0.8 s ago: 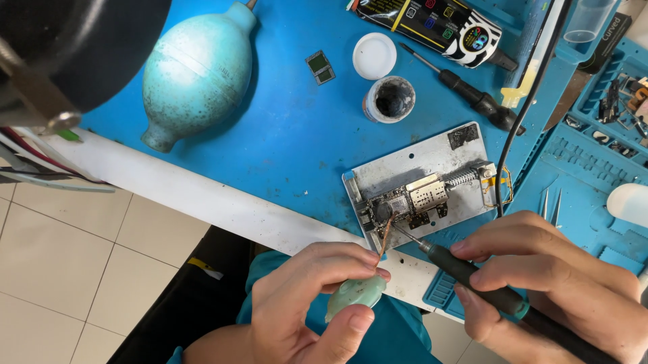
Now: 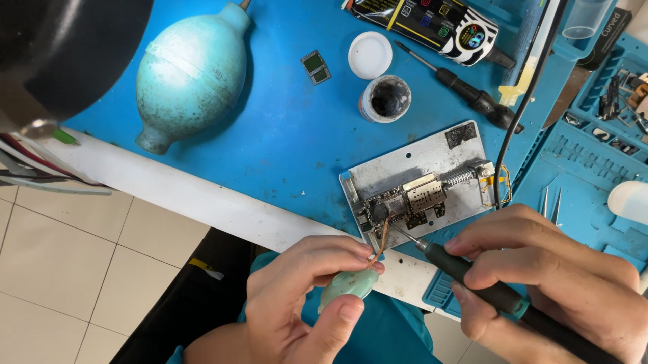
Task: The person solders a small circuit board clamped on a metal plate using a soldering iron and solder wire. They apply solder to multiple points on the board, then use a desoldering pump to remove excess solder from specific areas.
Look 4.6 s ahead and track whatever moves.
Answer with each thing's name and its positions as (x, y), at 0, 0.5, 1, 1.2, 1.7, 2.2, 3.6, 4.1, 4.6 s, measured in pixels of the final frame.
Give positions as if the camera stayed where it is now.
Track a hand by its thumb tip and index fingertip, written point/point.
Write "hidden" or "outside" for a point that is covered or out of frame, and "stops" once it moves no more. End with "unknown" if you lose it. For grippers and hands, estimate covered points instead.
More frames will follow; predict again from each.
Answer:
soldering iron with green grip: (512, 302) (513, 299) (528, 298) (517, 295) (523, 296) (519, 293) (601, 233) (577, 244) (522, 252)
pale green spool of copper desoldering wick: (348, 287) (348, 287) (340, 288) (340, 288) (339, 288) (335, 285) (305, 169) stops
left hand: (355, 290)/(371, 260) (354, 289)/(369, 261) (340, 297)/(357, 261) (338, 298)/(356, 261) (340, 295)/(357, 261) (335, 292)/(353, 259) outside unknown
right hand: (454, 289)/(464, 287) (460, 289)/(467, 283) (471, 290)/(483, 279) (462, 286)/(471, 278) (464, 286)/(477, 274) (461, 283)/(475, 273) (547, 238)/(579, 216) (517, 244)/(554, 224) (476, 258)/(502, 234)

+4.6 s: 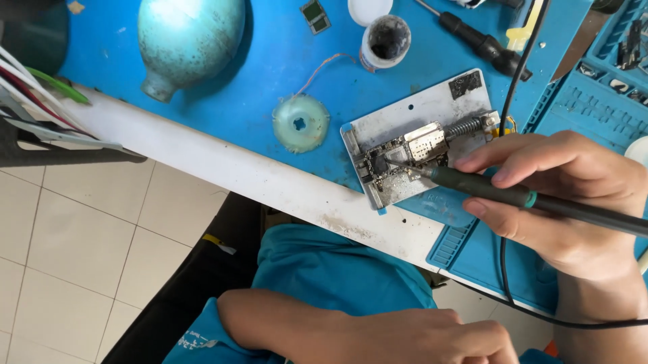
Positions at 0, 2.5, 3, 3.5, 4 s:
soldering iron with green grip: (520, 196) (514, 199) (514, 203) (532, 199) (569, 204)
right hand: (475, 207)/(500, 179) (472, 212)/(491, 182) (473, 220)/(489, 191) (485, 213)/(509, 183) (514, 210)/(539, 192)

